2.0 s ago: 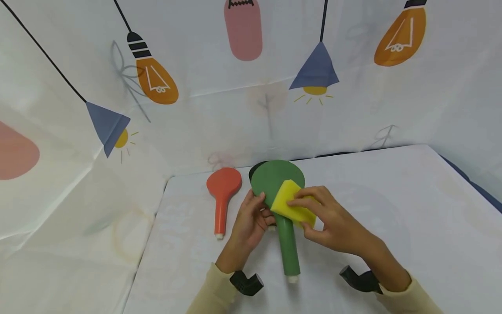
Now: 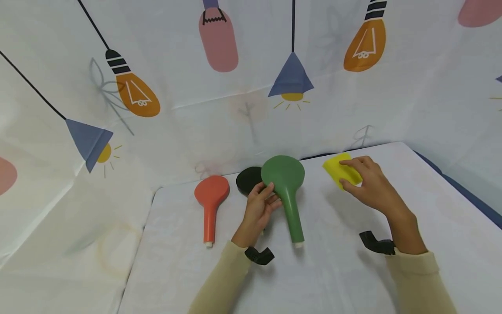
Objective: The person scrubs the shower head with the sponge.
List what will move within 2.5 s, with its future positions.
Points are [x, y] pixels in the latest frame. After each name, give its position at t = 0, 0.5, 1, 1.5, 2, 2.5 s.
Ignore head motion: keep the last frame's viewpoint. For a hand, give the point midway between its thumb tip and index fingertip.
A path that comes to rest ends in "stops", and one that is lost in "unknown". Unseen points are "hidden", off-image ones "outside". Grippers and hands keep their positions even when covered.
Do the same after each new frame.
green shower head: [286, 190] [293, 191] [297, 192] [299, 191] stops
left hand: [273, 183] [281, 184] [286, 185] [288, 184] stops

